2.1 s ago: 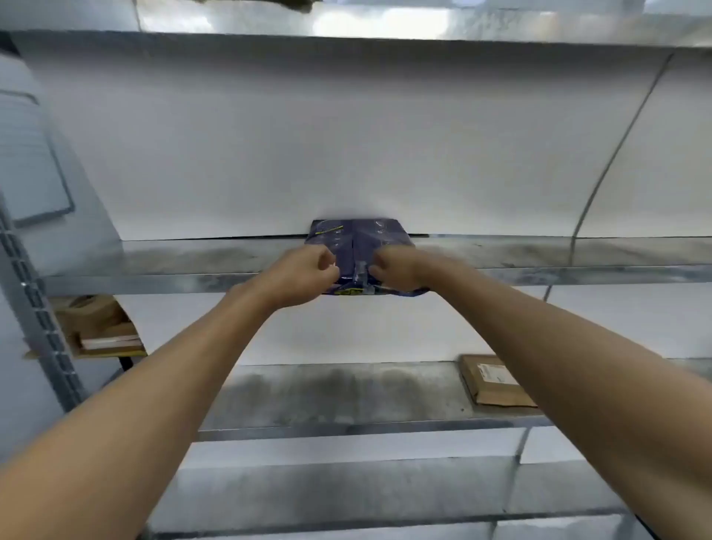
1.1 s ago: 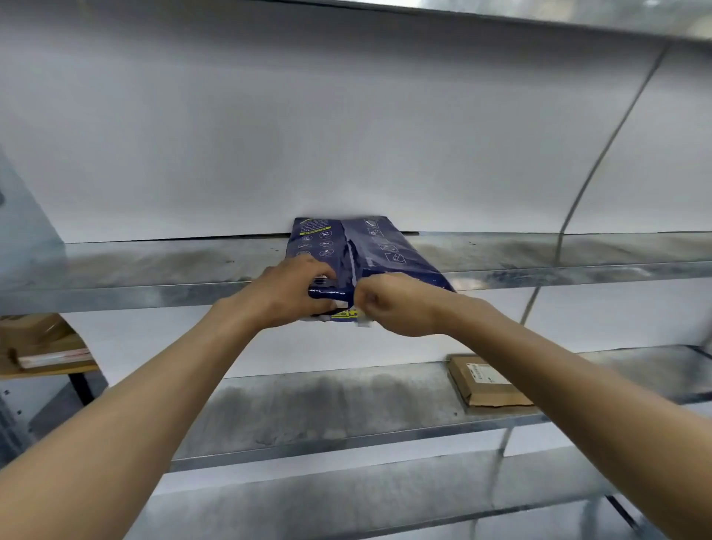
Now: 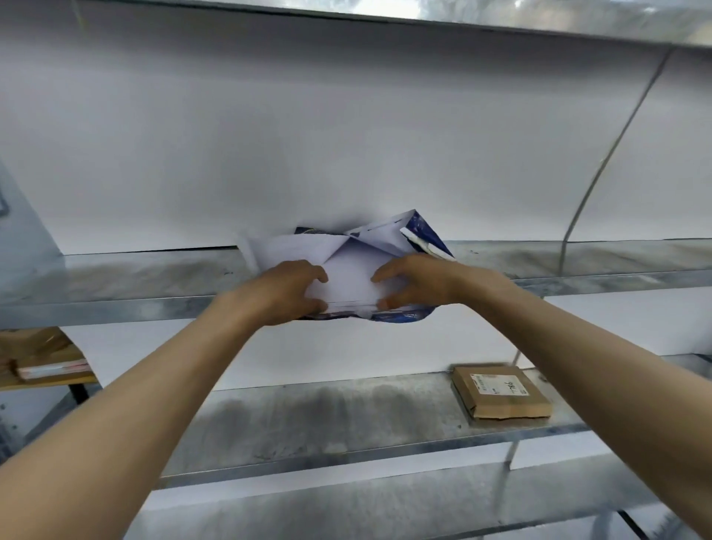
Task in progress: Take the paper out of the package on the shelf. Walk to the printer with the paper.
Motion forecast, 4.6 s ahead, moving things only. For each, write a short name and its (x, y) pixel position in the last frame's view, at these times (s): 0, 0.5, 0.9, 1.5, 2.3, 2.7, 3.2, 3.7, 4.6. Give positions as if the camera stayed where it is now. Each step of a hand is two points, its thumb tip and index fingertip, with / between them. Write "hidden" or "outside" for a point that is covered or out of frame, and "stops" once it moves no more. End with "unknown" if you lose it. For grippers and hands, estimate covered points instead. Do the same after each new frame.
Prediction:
stack of white paper: (350, 281) (352, 275) (352, 272) (351, 278) (363, 336) (381, 367) (352, 451) hidden hidden
left hand: (324, 301)/(325, 274) (318, 282)/(323, 294) (315, 276)/(310, 298) (314, 297)/(323, 303) (293, 350)/(293, 333) (330, 405)/(317, 367) (254, 506)/(243, 450) unknown
right hand: (381, 305)/(375, 278) (384, 280)/(386, 289) (383, 285)/(391, 291) (399, 291)/(405, 297) (423, 379)/(433, 327) (446, 400)/(450, 355) (450, 504)/(427, 434) unknown

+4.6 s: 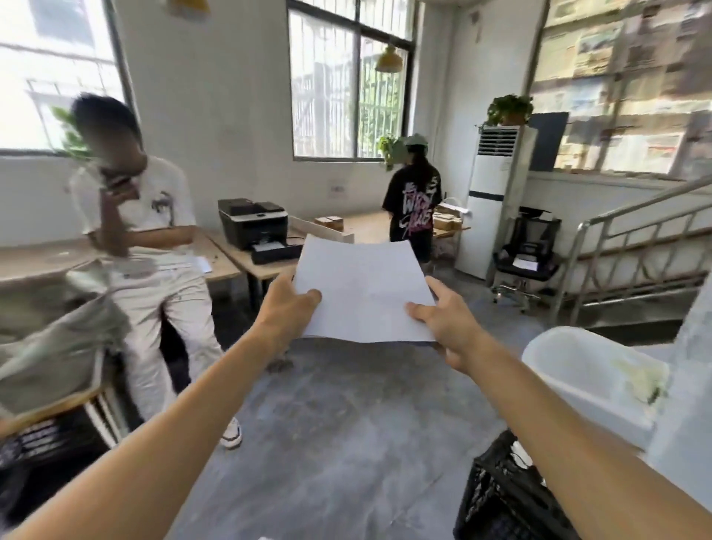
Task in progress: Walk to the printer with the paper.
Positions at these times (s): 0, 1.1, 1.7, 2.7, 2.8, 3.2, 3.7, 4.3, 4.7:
stack of white paper: (363, 289) (278, 222) (292, 202) (283, 186) (281, 185) (259, 188) (229, 184) (214, 188) (212, 205)
left hand: (316, 291)/(315, 279) (252, 226)/(251, 222) (273, 207)/(271, 203) (271, 187)/(268, 186) (270, 187)/(266, 186) (248, 191)/(244, 189) (218, 187)/(218, 181) (203, 191)/(201, 191) (204, 213)/(199, 212)
right hand: (406, 307)/(404, 284) (301, 226)/(302, 214) (312, 205)/(307, 197) (297, 189)/(294, 183) (294, 188)/(293, 182) (272, 192)/(268, 185) (241, 186)/(241, 186) (228, 191)/(226, 185) (227, 214)/(225, 208)

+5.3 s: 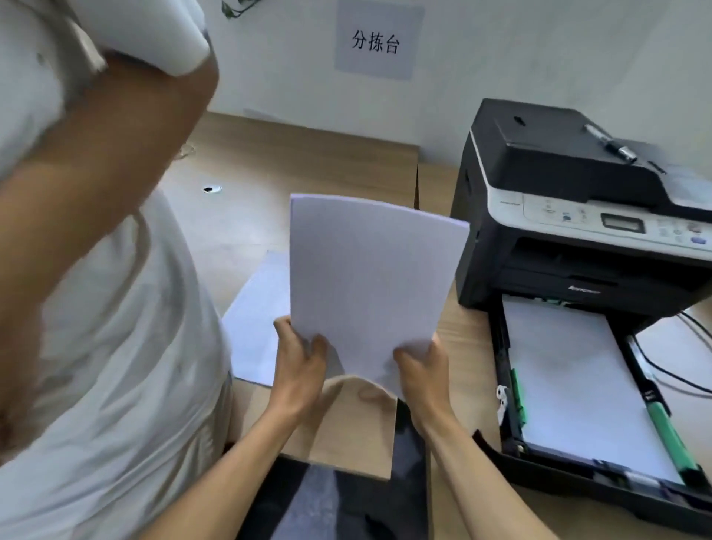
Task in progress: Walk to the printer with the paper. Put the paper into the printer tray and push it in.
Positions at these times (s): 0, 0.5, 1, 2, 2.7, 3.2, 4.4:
stack of white paper: (370, 289) (374, 256) (521, 211) (618, 396) (588, 382) stops
left hand: (317, 337)/(304, 326) (306, 302)/(304, 268) (441, 215)/(461, 170) (572, 405)/(573, 374) (542, 391)/(525, 348) (535, 397)/(515, 383) (551, 422)/(514, 402)
right hand: (397, 351)/(395, 337) (412, 315)/(417, 290) (602, 269)/(607, 204) (673, 437)/(656, 393) (642, 413)/(652, 375) (661, 418)/(672, 413) (688, 445)/(670, 441)

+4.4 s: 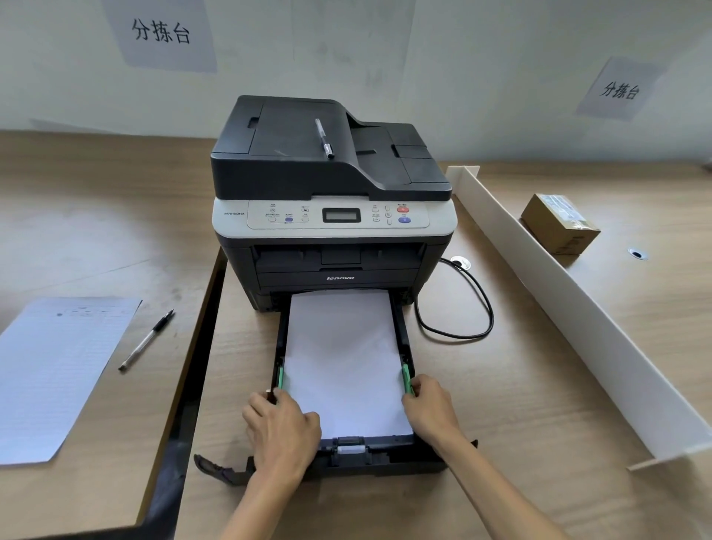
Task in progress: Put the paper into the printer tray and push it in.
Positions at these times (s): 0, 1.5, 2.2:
black printer paper tray: (344, 395) (343, 397) (342, 322)
left hand: (298, 414)/(275, 402) (276, 493)/(217, 395) (289, 326)/(233, 307)
right hand: (412, 398)/(407, 397) (418, 500)/(452, 399) (399, 330)/(436, 300)

